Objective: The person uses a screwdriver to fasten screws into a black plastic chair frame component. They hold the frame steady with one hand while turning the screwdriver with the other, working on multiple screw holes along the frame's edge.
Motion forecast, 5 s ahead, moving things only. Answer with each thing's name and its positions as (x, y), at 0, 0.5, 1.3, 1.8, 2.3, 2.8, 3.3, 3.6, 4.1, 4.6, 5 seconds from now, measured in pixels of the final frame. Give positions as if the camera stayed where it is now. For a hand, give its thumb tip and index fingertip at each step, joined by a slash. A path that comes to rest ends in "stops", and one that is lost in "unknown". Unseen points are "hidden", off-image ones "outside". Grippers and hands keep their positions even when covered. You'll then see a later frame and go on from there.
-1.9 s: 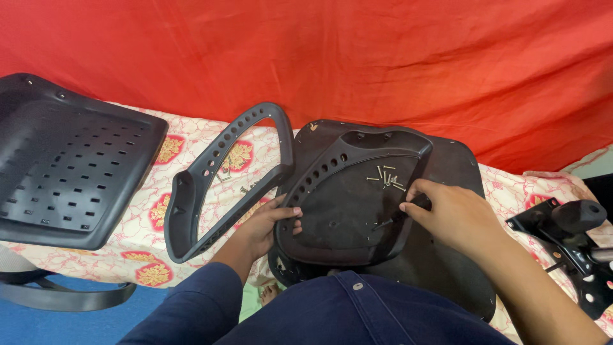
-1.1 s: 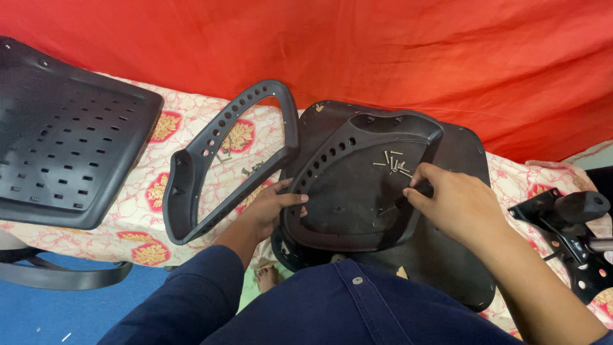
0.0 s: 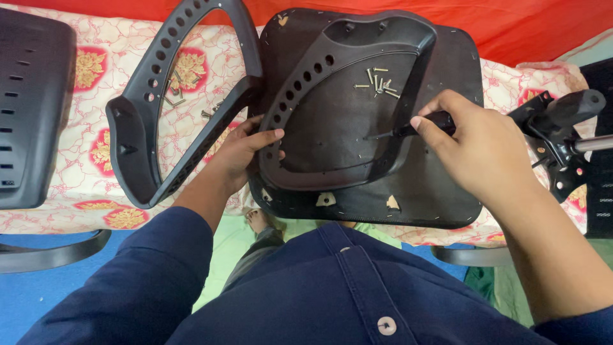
black-handled screwdriver: (410, 128) (414, 127) (390, 110) (334, 142) (330, 148) (328, 148) (329, 141) (327, 140) (324, 133) (323, 130) (327, 128)
black plastic armrest frame with holes: (314, 72) (312, 70) (314, 67) (311, 61) stops
small metal screw: (365, 138) (368, 137) (321, 109) (272, 142) (271, 148) (272, 149) (267, 138) hidden hidden hidden (263, 140)
left hand: (279, 134)/(275, 120) (279, 129)/(275, 119) (267, 139)/(261, 116) (263, 135)/(265, 119) (262, 136)/(260, 120) (268, 152)/(258, 118) stops
right hand: (417, 124)/(430, 120) (424, 122)/(439, 117) (408, 116)/(417, 98) (355, 159)/(352, 133) (352, 163)/(344, 136) (348, 164)/(342, 136) (347, 156)/(345, 127) (341, 153)/(342, 124) (337, 146)/(338, 116) (338, 141)/(338, 111) (344, 140)/(344, 110)

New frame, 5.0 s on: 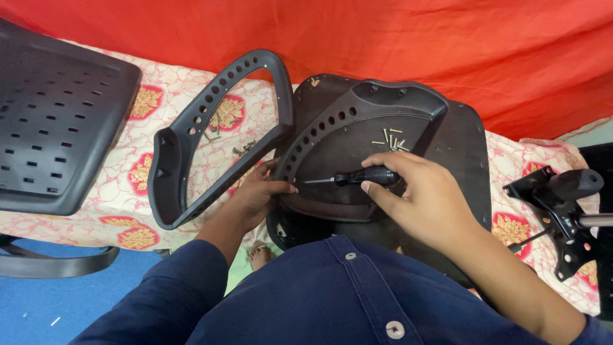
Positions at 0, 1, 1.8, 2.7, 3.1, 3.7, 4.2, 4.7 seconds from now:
black-handled screwdriver: (352, 178) (345, 189) (338, 177) (326, 180) (342, 177) (344, 181) stops
right hand: (367, 189)/(368, 165) (360, 199)/(360, 174) (330, 168)/(344, 164) (316, 180)/(330, 178) (354, 169)/(357, 163) (361, 168)/(362, 166) (360, 169)/(361, 168) (354, 177)/(354, 172)

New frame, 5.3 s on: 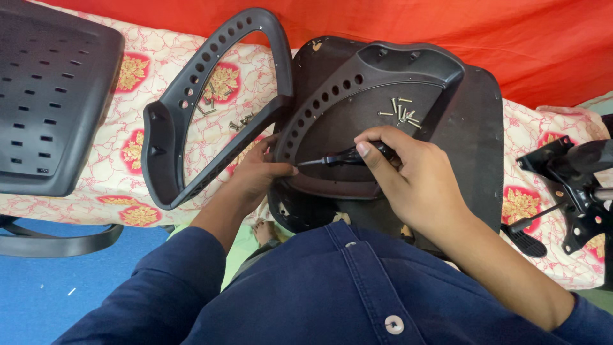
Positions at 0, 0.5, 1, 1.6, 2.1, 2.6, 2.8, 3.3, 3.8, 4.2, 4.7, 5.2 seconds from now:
black-handled screwdriver: (345, 157) (342, 156) (343, 155) (351, 148) (352, 145) (352, 148) (352, 149) (351, 151) (351, 155) (355, 158) (359, 167) (360, 173)
left hand: (292, 171)/(286, 138) (297, 169)/(282, 136) (294, 169)/(285, 137) (294, 167)/(286, 135) (293, 166)/(285, 135) (292, 166)/(286, 136) (292, 169)/(286, 136) (287, 166)/(286, 136) (287, 159)/(288, 138) (287, 158)/(288, 137) (286, 158)/(290, 140) (294, 164)/(291, 139)
right hand: (361, 145)/(362, 142) (355, 144)/(359, 141) (359, 142)/(360, 139) (374, 130)/(373, 130) (373, 125)/(367, 134) (374, 127)/(366, 135) (374, 130)/(365, 136) (377, 134)/(368, 138) (376, 144)/(367, 141) (382, 150)/(372, 148) (395, 166)/(384, 160) (394, 176)/(383, 169)

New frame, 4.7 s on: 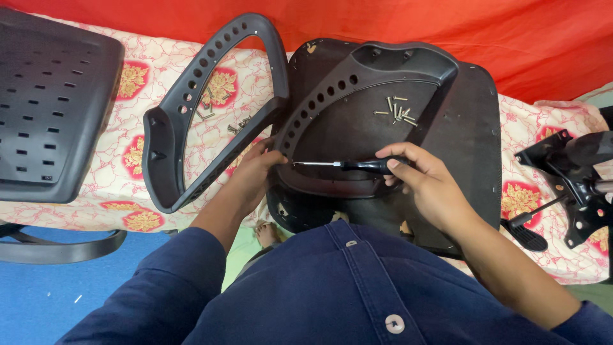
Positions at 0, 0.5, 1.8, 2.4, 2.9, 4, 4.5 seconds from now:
black-handled screwdriver: (354, 166) (356, 171) (360, 163) (351, 161) (345, 146) (315, 144) (317, 150)
right hand: (391, 164)/(379, 158) (390, 173)/(379, 167) (393, 161)/(381, 154) (381, 157)/(370, 153) (360, 131)/(362, 127) (309, 117)/(328, 115) (316, 118)/(347, 132)

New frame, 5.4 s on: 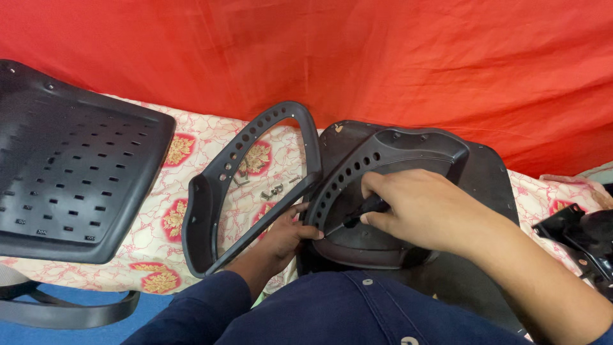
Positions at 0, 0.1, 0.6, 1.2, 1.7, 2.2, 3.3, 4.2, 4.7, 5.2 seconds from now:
black-handled screwdriver: (359, 214) (356, 217) (360, 218) (345, 214) (339, 204) (347, 199) (337, 207) (338, 198) stops
black plastic armrest frame with holes: (361, 163) (363, 162) (364, 166) (358, 163) (354, 161) (353, 156) (353, 161) (350, 156) stops
left hand: (320, 235)/(318, 207) (320, 235)/(316, 207) (323, 240)/(318, 211) (320, 219)/(313, 206) (314, 212)/(308, 203) stops
right hand: (365, 223)/(374, 198) (358, 215)/(377, 203) (364, 232)/(367, 201) (345, 210)/(365, 196) (343, 205)/(359, 186) (353, 202)/(359, 178) (333, 203)/(356, 193) (337, 199)/(352, 177) (329, 191)/(351, 184) (340, 200)/(339, 181)

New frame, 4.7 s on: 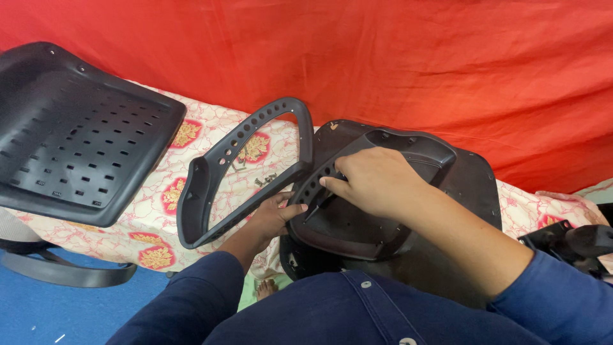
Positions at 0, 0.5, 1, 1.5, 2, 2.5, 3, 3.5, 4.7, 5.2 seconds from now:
right hand: (323, 185)/(346, 181) (333, 195)/(334, 177) (330, 193)/(353, 185) (329, 201)/(335, 183) (345, 201)/(355, 176) (329, 202)/(338, 184) (341, 206)/(342, 181) (322, 187)/(348, 185) (332, 198)/(335, 175) (325, 195)/(342, 181)

